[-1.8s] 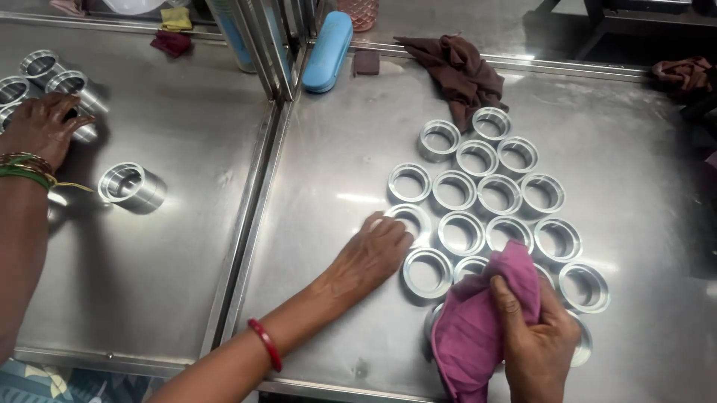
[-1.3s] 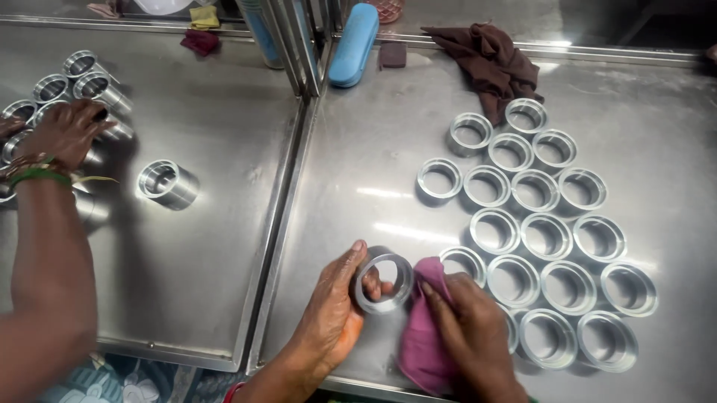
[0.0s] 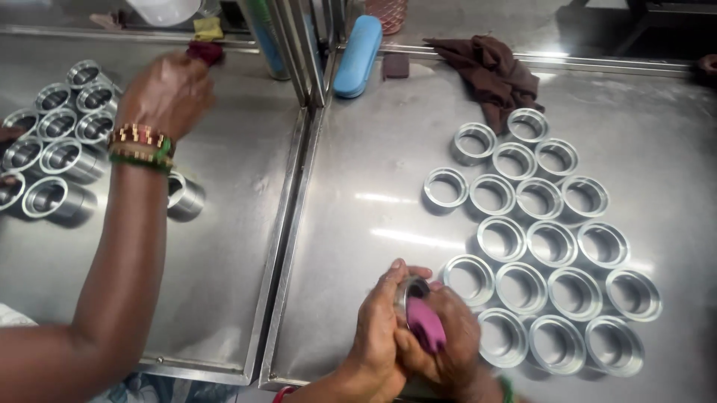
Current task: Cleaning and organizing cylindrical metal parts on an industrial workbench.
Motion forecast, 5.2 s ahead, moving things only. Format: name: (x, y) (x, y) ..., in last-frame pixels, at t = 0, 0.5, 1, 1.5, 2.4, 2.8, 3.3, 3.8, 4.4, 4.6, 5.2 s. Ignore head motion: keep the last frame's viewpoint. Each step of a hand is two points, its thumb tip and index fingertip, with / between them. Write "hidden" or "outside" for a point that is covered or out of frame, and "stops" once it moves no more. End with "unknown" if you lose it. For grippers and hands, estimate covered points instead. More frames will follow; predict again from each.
magenta wiping cloth: (426, 325) (413, 349) (428, 286) (423, 295) (440, 282) (443, 294) (439, 345) (445, 307) (435, 282) (421, 314) (454, 309)
cylindrical metal ring: (412, 300) (421, 273) (408, 301) (409, 261) (428, 267) (434, 268) (439, 278) (432, 256) (402, 289) (407, 283) (437, 293)
left hand: (389, 266)/(425, 277) (422, 276)/(422, 232) (394, 247)/(404, 258) (388, 227)/(404, 229) (399, 240)/(422, 243) (424, 260)/(432, 241) (421, 271)/(424, 238) (416, 256)/(414, 221) (401, 250)/(417, 258) (393, 238)/(429, 267) (411, 289)/(430, 270)
right hand: (404, 314)/(418, 300) (426, 257)/(418, 240) (392, 343)/(409, 318) (419, 246)/(425, 258) (418, 273)/(421, 274) (425, 289)/(426, 294) (457, 237)/(431, 268) (440, 285)/(462, 255) (421, 279)/(431, 252) (401, 310)/(422, 286) (430, 289)/(426, 279)

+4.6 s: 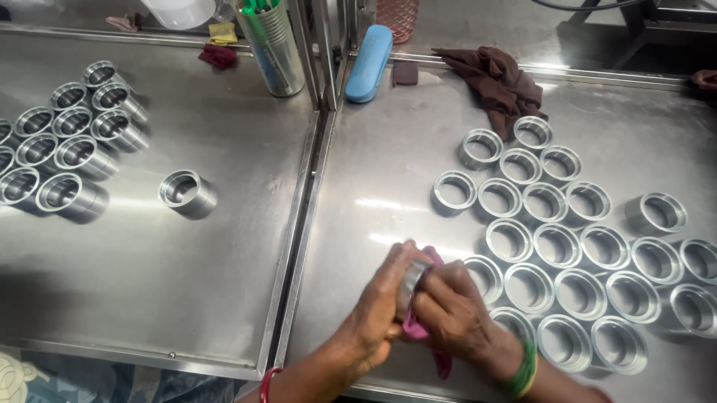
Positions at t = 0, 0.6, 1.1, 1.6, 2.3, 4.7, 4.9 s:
magenta wiping cloth: (423, 319) (458, 315) (450, 318) (425, 333) (472, 282) hidden (446, 283)
cylindrical metal ring: (412, 287) (452, 308) (463, 293) (462, 293) (451, 306) (196, 256) (196, 256)
cylindrical metal ring: (482, 280) (482, 280) (482, 280) (482, 280) (482, 280) (434, 301) (427, 339)
left hand: (398, 242)/(433, 273) (417, 291)/(435, 273) (419, 262)/(441, 272) (420, 247)/(435, 253) (443, 289)/(451, 293) (420, 284)/(417, 292) (405, 300)/(428, 297)
right hand: (404, 315)/(425, 292) (434, 294)/(430, 284) (430, 290)/(427, 311) (461, 274)/(439, 292) (463, 297)/(462, 272) unknown

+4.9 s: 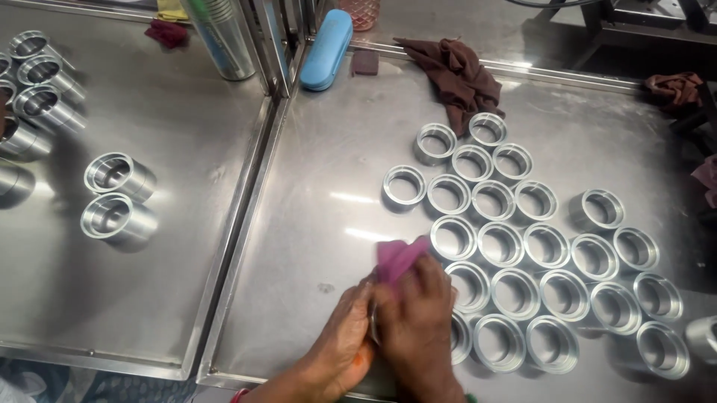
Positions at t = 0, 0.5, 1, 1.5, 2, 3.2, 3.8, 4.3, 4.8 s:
magenta wiping cloth: (401, 260) (393, 369) (406, 300) (426, 351) (510, 341) (415, 307) (379, 342) (395, 316) (438, 251)
cylindrical metal ring: (375, 317) (381, 339) (371, 300) (358, 311) (144, 210) (83, 184) stops
cylindrical metal ring: (403, 188) (403, 188) (403, 188) (403, 188) (403, 188) (379, 279) (396, 268) (397, 250) (419, 265)
left hand: (364, 279)/(389, 276) (366, 290)/(385, 312) (342, 271)/(380, 276) (346, 269)/(373, 272) (179, 208)/(151, 193) (367, 242)/(369, 269) (364, 201)/(406, 222) (363, 213)/(389, 224) (430, 247)/(431, 222)
right hand: (387, 284)/(393, 258) (417, 282)/(391, 295) (378, 305)/(393, 284) (460, 331)/(457, 311) (547, 316)/(545, 306) (402, 314)/(404, 288) (436, 221)/(398, 247) (432, 226)/(400, 245) (408, 270)/(417, 259)

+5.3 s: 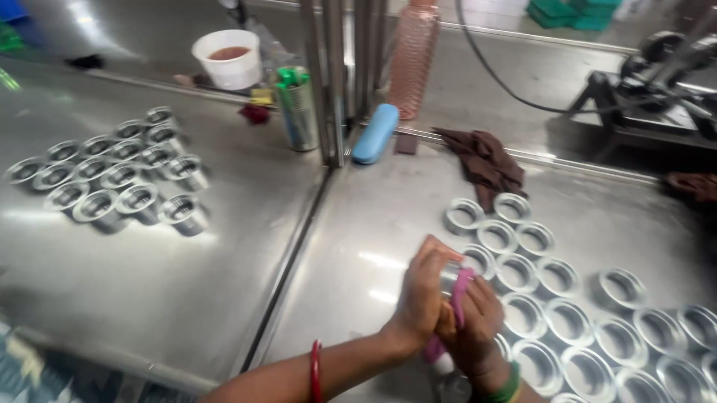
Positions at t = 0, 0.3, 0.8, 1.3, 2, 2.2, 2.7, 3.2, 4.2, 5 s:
magenta wiping cloth: (457, 302) (426, 357) (432, 322) (422, 307) (578, 357) (569, 354) (538, 337) (468, 325) (451, 349) (415, 297)
cylindrical metal ring: (451, 280) (469, 276) (404, 254) (380, 272) (225, 186) stops
cylindrical metal ring: (463, 216) (463, 216) (463, 216) (463, 216) (463, 216) (471, 221) (414, 278) (406, 284) (446, 332) (375, 281)
left hand: (450, 262)/(458, 267) (454, 264)/(455, 241) (389, 251)/(407, 224) (403, 294)/(411, 286) (305, 194)/(308, 186) (439, 231)/(453, 213) (417, 277)/(410, 281) (384, 245)/(406, 270) (434, 297)/(460, 322) (374, 246)/(397, 263)
right hand: (439, 302)/(452, 292) (479, 248)/(457, 269) (419, 289)/(433, 266) (403, 275)/(405, 258) (656, 313)/(638, 314) (614, 315)/(604, 315) (538, 313)/(542, 303) (419, 261)/(405, 277) (418, 369)/(434, 343) (390, 290)/(406, 273)

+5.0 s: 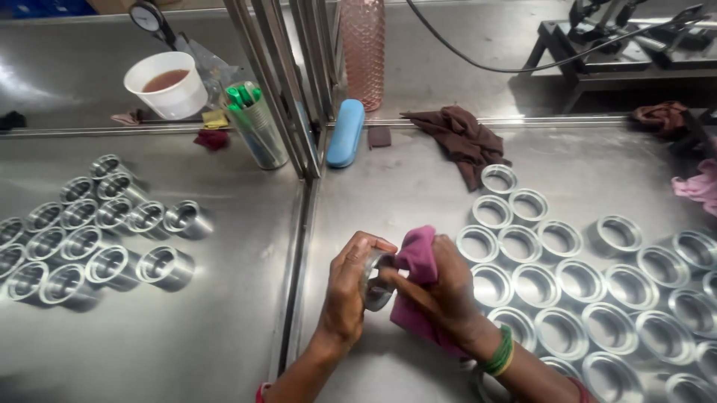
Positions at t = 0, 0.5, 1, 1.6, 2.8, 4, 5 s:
magenta wiping cloth: (418, 280) (516, 298) (553, 303) (434, 243) (452, 286) (533, 276) (549, 288)
cylindrical metal ring: (378, 281) (222, 242) (193, 231) stops
cylindrical metal ring: (476, 244) (476, 244) (472, 237) hidden (465, 266) (230, 220) (222, 194)
cylindrical metal ring: (499, 179) (499, 179) (499, 179) (499, 179) (499, 179) (499, 179) (455, 177)
left hand: (366, 238)/(393, 250) (238, 232)/(215, 220) (441, 262)/(445, 256) (406, 246)/(422, 248) (429, 249)/(452, 262) (267, 218)/(233, 192) (441, 204)/(447, 199)
right hand: (391, 278)/(404, 258) (549, 256)/(557, 245) (591, 264)/(607, 260) (412, 247)/(412, 233) (431, 302)/(447, 286) (564, 229)/(559, 227) (576, 266)/(589, 260)

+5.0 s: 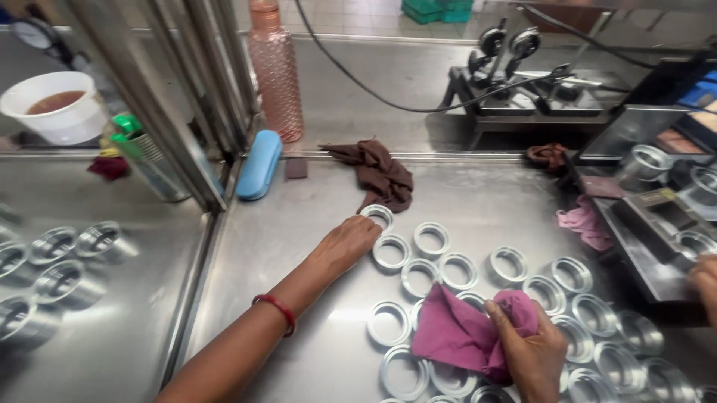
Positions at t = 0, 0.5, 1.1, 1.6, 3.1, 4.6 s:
magenta wiping cloth: (468, 330) (375, 293) (365, 338) (350, 333) (357, 356) (329, 343)
cylindrical metal ring: (376, 218) (360, 255) (325, 334) (337, 329) (335, 311) (307, 339)
left hand: (368, 243)/(374, 238) (321, 289)/(332, 299) (289, 287)/(320, 281) (327, 284)/(355, 303) (328, 312)/(331, 289) (292, 296)/(327, 314)
right hand: (491, 307)/(503, 300) (322, 313)/(324, 286) (357, 280)/(328, 317) (315, 364)/(330, 339) (358, 276)/(342, 296) (310, 374)/(324, 346)

